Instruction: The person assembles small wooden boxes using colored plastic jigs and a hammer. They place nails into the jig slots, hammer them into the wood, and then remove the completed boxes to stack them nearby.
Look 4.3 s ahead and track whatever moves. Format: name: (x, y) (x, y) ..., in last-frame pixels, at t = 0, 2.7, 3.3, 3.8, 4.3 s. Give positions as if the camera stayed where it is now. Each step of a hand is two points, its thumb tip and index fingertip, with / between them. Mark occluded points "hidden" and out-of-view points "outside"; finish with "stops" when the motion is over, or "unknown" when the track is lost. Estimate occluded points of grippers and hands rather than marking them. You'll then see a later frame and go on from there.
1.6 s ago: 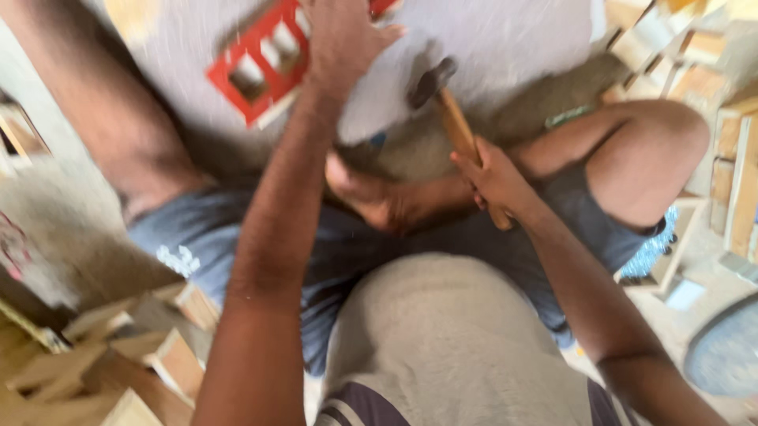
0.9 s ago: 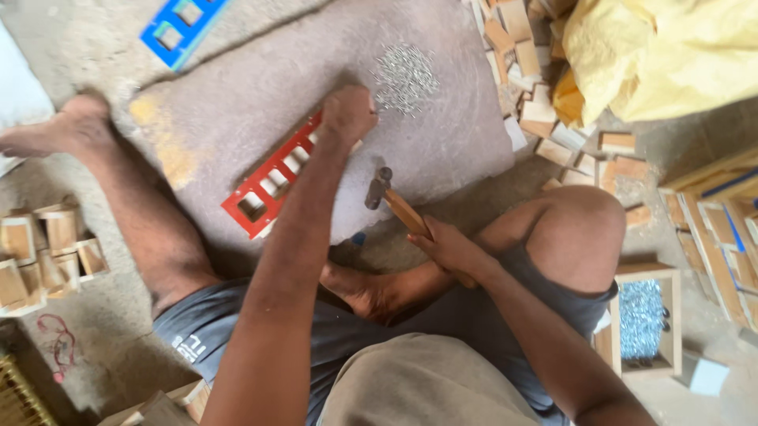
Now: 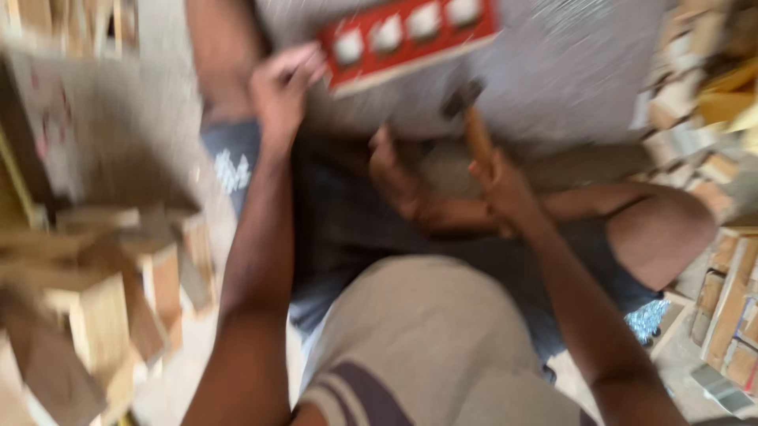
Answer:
wooden-handled hammer: (478, 140) (456, 167) (456, 167) (472, 116) (475, 111)
wooden box with red faceplate: (409, 35) (372, 43) (380, 41) (369, 38) (369, 38)
left hand: (310, 64)/(313, 52) (294, 42)/(284, 30) (331, 46)/(309, 13) outside outside
right hand: (472, 167)/(486, 167) (455, 53)/(460, 32) (475, 123)/(491, 108) (455, 131)/(458, 137) (460, 130)/(460, 131)

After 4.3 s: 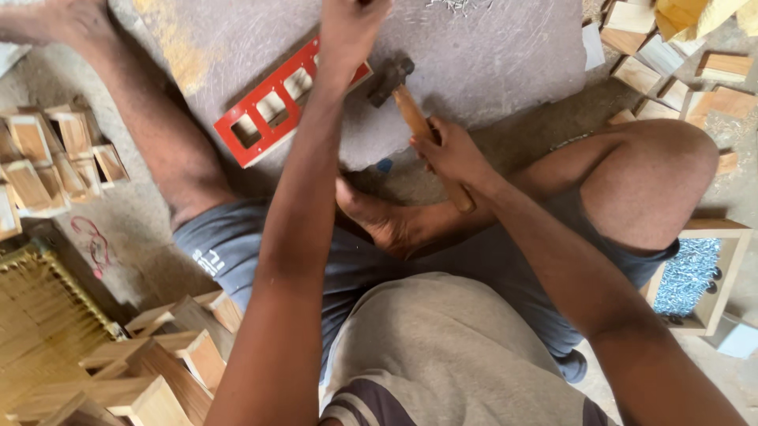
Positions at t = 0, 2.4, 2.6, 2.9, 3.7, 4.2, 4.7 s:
wooden-handled hammer: (415, 118) (433, 91) (472, 137) (448, 128) (443, 99) (435, 133) (399, 143)
wooden box with red faceplate: (290, 95) (287, 103) (296, 95) (317, 77) (317, 77) (317, 77) (323, 97)
left hand: (383, 3)/(377, 11) (351, 91)/(330, 71) unknown
right hand: (410, 140)/(416, 137) (429, 106)/(440, 83) (465, 158)/(475, 161) (453, 160)/(461, 156) (441, 131)/(454, 112) (436, 152)/(444, 151) (408, 169)/(422, 161)

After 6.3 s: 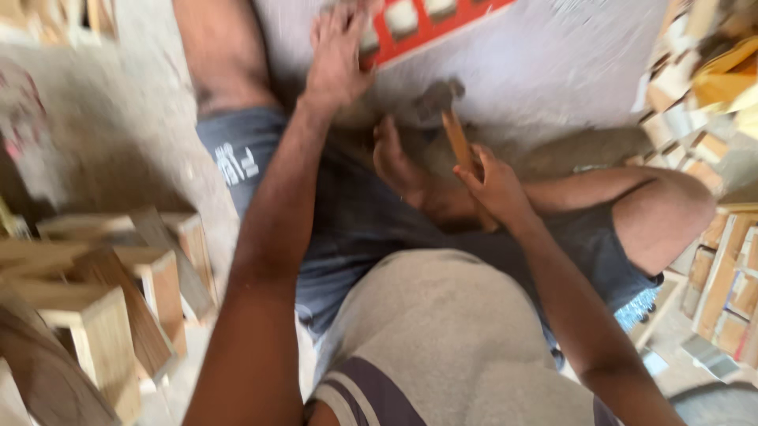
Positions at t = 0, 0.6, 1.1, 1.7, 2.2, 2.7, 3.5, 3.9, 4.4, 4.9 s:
wooden-handled hammer: (461, 144) (441, 150) (441, 150) (441, 150) (459, 155) (463, 156) (463, 156) (581, 30) (386, 28) (495, 164)
wooden box with red faceplate: (420, 18) outside outside outside hidden hidden hidden hidden hidden hidden
long open wooden box: hidden outside outside outside outside outside outside outside outside (393, 34)
left hand: (375, 66)/outside (334, 37)/outside (330, 72)/(336, 43) (319, 69)/(319, 39) (339, 51)/(334, 14) (365, 49)/(362, 10) outside outside outside (409, 18)/outside
right hand: (457, 165)/(472, 152) (716, 190)/outside outside outside (438, 210)/(434, 198) outside (455, 167)/(479, 128) (536, 88)/(609, 20) (451, 69)/outside (486, 195)/(508, 157)

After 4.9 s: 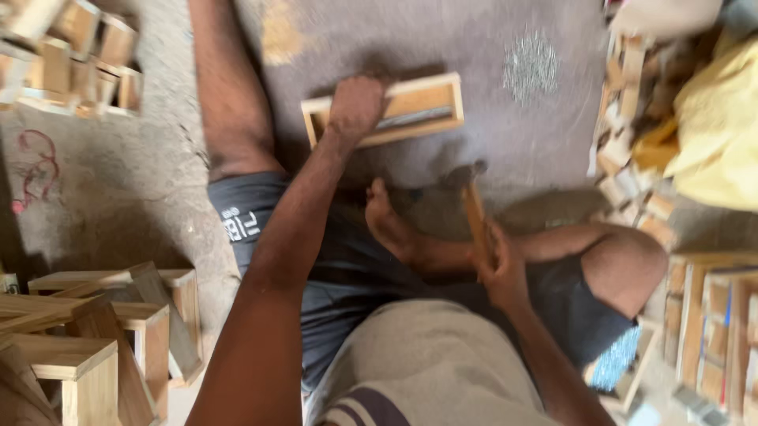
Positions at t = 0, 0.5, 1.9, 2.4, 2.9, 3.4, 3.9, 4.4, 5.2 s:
wooden-handled hammer: (476, 219) (488, 97) (496, 217) (502, 179) stops
long open wooden box: (383, 111) (382, 125) (389, 124) (389, 124) (392, 127) (391, 124) (381, 108) (385, 107) (374, 109)
blue four-hole faceplate: hidden hidden outside (393, 56) (392, 119) (391, 119) (382, 103) (383, 102) (374, 105)
left hand: (396, 99)/(384, 83) (415, 151)/(390, 91) outside (333, 108)/(341, 49) (340, 152)/(349, 96) (328, 146)/(326, 115) (317, 135)/(307, 101) (377, 139)/(370, 77) (489, 51)/(482, 44)
right hand: (470, 248)/(487, 214) (500, 131)/(509, 90) (478, 193)/(488, 182) (488, 178)/(509, 159) (440, 147)/(435, 89) (453, 144)/(459, 124) (446, 132)/(454, 117) (441, 131)/(449, 119) (430, 138)/(438, 122)

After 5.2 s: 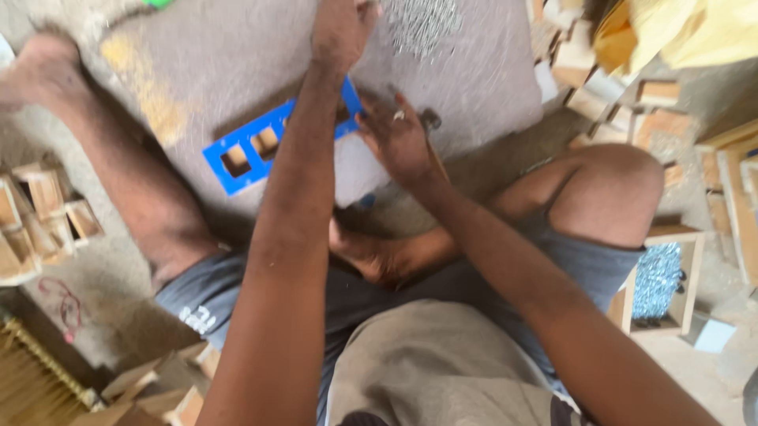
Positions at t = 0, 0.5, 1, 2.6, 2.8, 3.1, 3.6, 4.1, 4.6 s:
wooden-handled hammer: (436, 161) (436, 161) (436, 161) (449, 176) (418, 132) (413, 119) (452, 180) (433, 173) (424, 175)
long open wooden box: (284, 140) (284, 138) (293, 131) hidden hidden (293, 126) (293, 127) (305, 107) (292, 120)
blue four-hole faceplate: (282, 135) (283, 134) (294, 124) hidden hidden (292, 121) (290, 120) (302, 102) (289, 116)
left hand: (381, 7)/(372, 2) (348, 61)/(350, 48) (332, 117)/(330, 109) unknown
right hand: (359, 134)/(358, 116) (357, 133)/(358, 115) (366, 127)/(367, 111) (414, 186)/(417, 167) (416, 164)/(423, 153) (418, 156)/(433, 141) (440, 199)/(456, 206) (428, 193)/(446, 185) (419, 195)/(437, 182)

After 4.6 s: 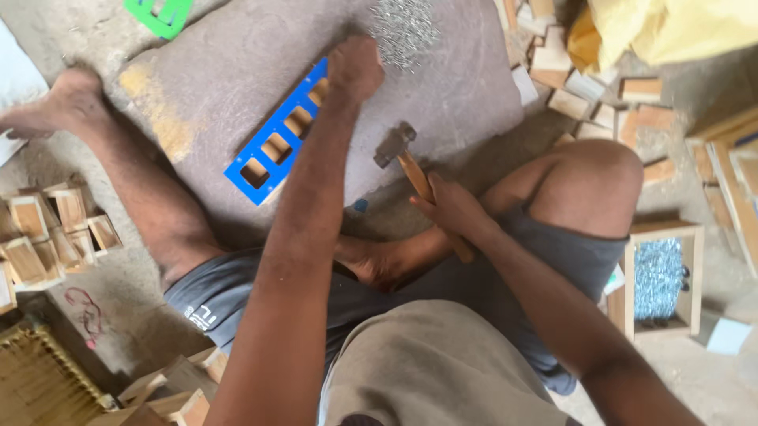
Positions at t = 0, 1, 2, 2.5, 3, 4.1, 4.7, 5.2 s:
wooden-handled hammer: (418, 181) (419, 180) (395, 175) (356, 169) (424, 193) (415, 212) (398, 157) (395, 155)
long open wooden box: (290, 134) (324, 132) (343, 129) (351, 128) (323, 114) (280, 154) (271, 154) (271, 154)
blue four-hole faceplate: (288, 130) (320, 128) (337, 124) (345, 123) (320, 111) (277, 151) (269, 152) (269, 152)
left hand: (376, 51)/(375, 50) (282, 176)/(275, 172) unknown
right hand: (412, 200)/(431, 187) (419, 208)/(431, 208) (385, 220)/(389, 217) (343, 198)/(336, 183) (419, 215)/(435, 208) (407, 222)/(417, 206) (394, 175)/(400, 172) (392, 177)/(397, 172)

